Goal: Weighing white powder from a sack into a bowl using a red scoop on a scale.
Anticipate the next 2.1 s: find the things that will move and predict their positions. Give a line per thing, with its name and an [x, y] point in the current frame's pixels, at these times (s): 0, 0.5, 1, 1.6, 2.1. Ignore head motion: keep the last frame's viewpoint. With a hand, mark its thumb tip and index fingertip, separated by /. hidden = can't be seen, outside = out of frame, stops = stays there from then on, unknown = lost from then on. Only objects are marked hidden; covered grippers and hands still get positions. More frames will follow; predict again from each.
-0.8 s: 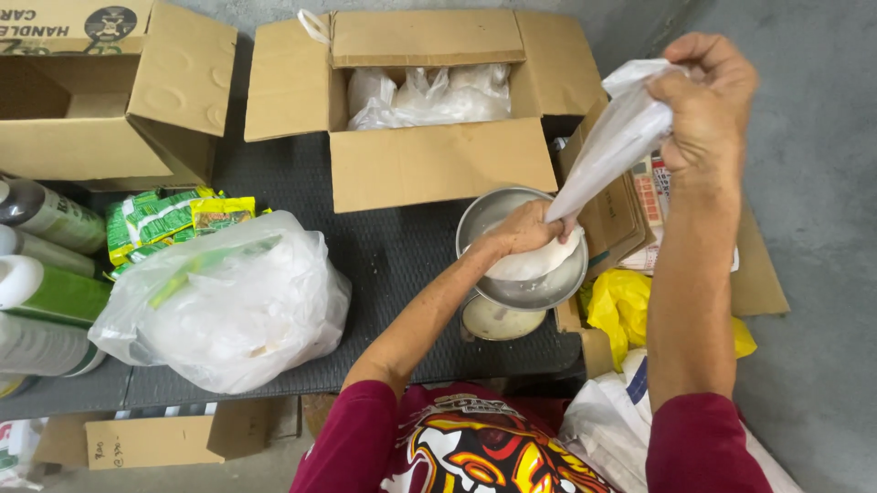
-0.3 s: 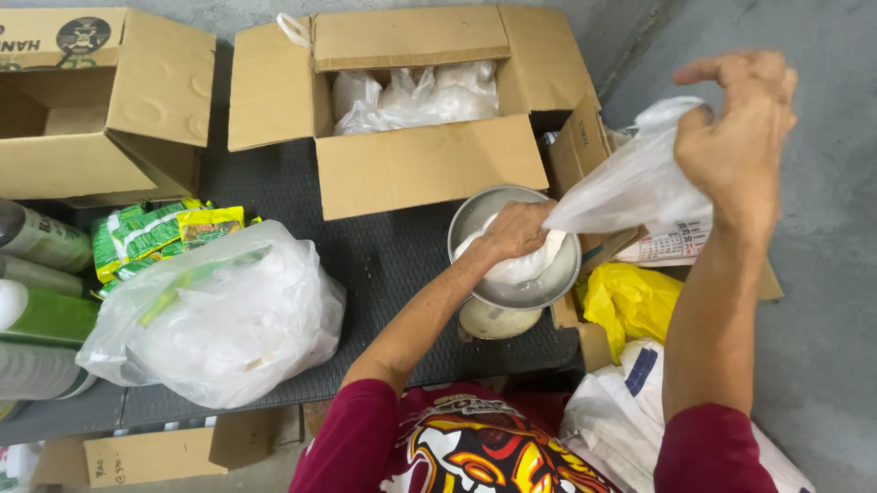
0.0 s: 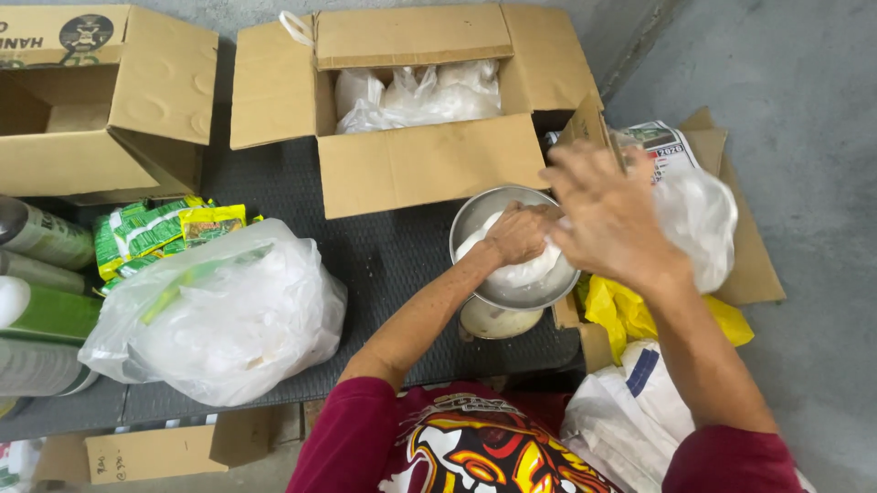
clear plastic bag of white powder: [528, 263] [516, 253] [524, 247] [532, 244] [522, 243]
left hand: [543, 240]/[553, 223] [545, 235]/[542, 229] [533, 232]/[536, 220] [527, 230]/[530, 218] [528, 224]/[534, 211]
right hand: [541, 226]/[549, 174] [605, 237]/[597, 236] [648, 205]/[637, 197] [617, 290]/[615, 286] [636, 271]/[627, 253]

